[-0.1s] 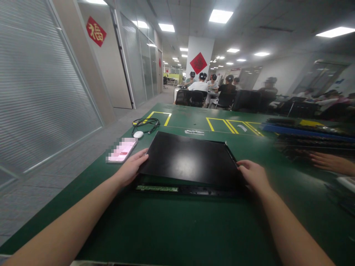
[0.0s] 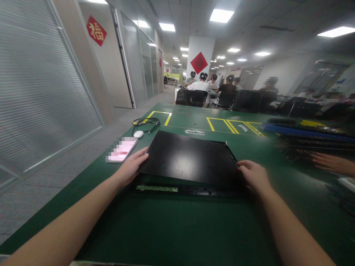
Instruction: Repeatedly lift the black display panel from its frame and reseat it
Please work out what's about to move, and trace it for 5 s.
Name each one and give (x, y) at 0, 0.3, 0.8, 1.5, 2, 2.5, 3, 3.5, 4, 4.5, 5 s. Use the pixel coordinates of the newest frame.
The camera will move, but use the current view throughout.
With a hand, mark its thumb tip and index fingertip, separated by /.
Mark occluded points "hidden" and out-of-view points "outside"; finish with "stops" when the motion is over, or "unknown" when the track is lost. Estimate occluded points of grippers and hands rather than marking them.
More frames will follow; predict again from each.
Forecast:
left hand: (150, 155)/(153, 148) (151, 156)/(152, 149) (152, 162)/(152, 157) (151, 164)/(151, 160) (149, 162)/(151, 161) (153, 167)/(154, 157) (151, 174)/(156, 164) (148, 181)/(155, 164) (148, 182)/(158, 166) (148, 181)/(158, 169) (148, 181)/(158, 171)
right hand: (241, 167)/(237, 165) (241, 167)/(237, 165) (241, 168)/(237, 165) (241, 168)/(238, 166) (242, 168)/(238, 166) (242, 168)/(238, 166) (240, 166)/(236, 164) (232, 171)/(227, 165) stops

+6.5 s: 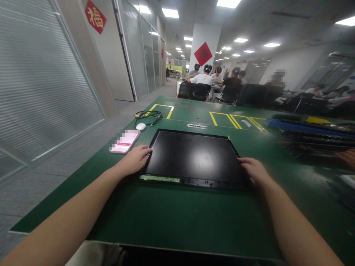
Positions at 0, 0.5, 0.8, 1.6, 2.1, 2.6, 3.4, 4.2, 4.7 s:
left hand: (149, 155)/(154, 151) (149, 156)/(154, 152) (149, 157)/(153, 150) (147, 158)/(152, 149) (147, 159)/(154, 151) (147, 158)/(155, 147) (149, 153)/(151, 143) (154, 153)/(152, 142) (155, 151)/(154, 139)

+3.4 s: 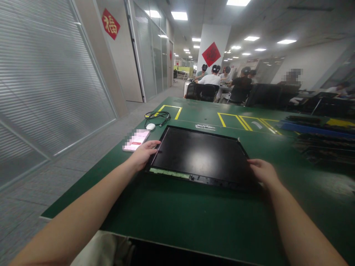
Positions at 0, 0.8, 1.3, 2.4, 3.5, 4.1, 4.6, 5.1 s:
black display panel: (202, 153) (199, 153) (198, 151) (204, 142) (279, 147) (280, 151) (275, 152) (274, 152)
left hand: (159, 152)/(161, 143) (163, 152)/(162, 142) (164, 150)/(163, 139) (160, 144)/(159, 128) (168, 157)/(169, 148) (168, 159)/(169, 151) stops
right hand: (249, 165)/(247, 162) (248, 167)/(244, 162) (249, 166)/(244, 162) (258, 154)/(252, 148) (300, 162)/(310, 163) (294, 165)/(304, 165) (282, 168)/(287, 167) (278, 167)/(283, 165)

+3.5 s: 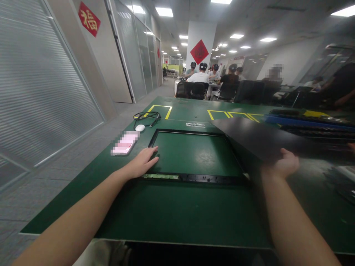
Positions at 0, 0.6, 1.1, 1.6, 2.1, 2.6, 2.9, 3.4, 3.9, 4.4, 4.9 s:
black display panel: (262, 139) (263, 143) (260, 144) (259, 144) (259, 144) (258, 140) (244, 135) (207, 142) (193, 145) (186, 143) (186, 145)
left hand: (159, 157)/(160, 148) (159, 159)/(160, 151) (160, 160)/(161, 151) (159, 161)/(160, 152) (159, 161)/(160, 152) (159, 161)/(160, 150) (155, 153)/(155, 144) (145, 141)/(152, 139) (141, 144)/(146, 137) (142, 143)/(147, 136) (148, 147)/(152, 138)
right hand: (280, 152)/(288, 151) (275, 155)/(283, 154) (267, 158)/(270, 157) (263, 158)/(267, 155) (264, 157)/(267, 153) (271, 152)/(273, 149) (267, 150)/(267, 145) unknown

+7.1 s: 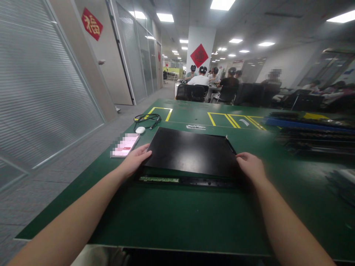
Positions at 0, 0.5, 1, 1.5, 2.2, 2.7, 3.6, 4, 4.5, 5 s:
left hand: (155, 153)/(157, 144) (156, 153)/(157, 144) (156, 153)/(157, 144) (155, 153)/(156, 144) (154, 154)/(157, 144) (153, 154)/(157, 144) (153, 154)/(157, 144) (153, 153)/(156, 144) (153, 152)/(154, 144) (153, 156)/(154, 151)
right hand: (239, 158)/(236, 158) (239, 158)/(236, 158) (239, 158)/(236, 159) (239, 158)/(236, 158) (240, 158)/(237, 158) (239, 158)/(237, 158) (240, 164)/(235, 158) stops

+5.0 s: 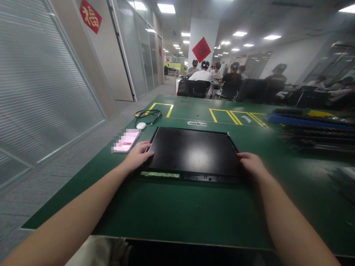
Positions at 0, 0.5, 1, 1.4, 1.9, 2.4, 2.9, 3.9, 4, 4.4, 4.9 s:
left hand: (154, 152)/(155, 147) (155, 153)/(154, 149) (155, 153)/(154, 146) (152, 154)/(152, 147) (151, 170)/(156, 151) (151, 169)/(158, 153) (151, 169)/(158, 154) (148, 155)/(153, 149) (148, 155)/(153, 149) (151, 155)/(154, 151) (151, 154)/(155, 151)

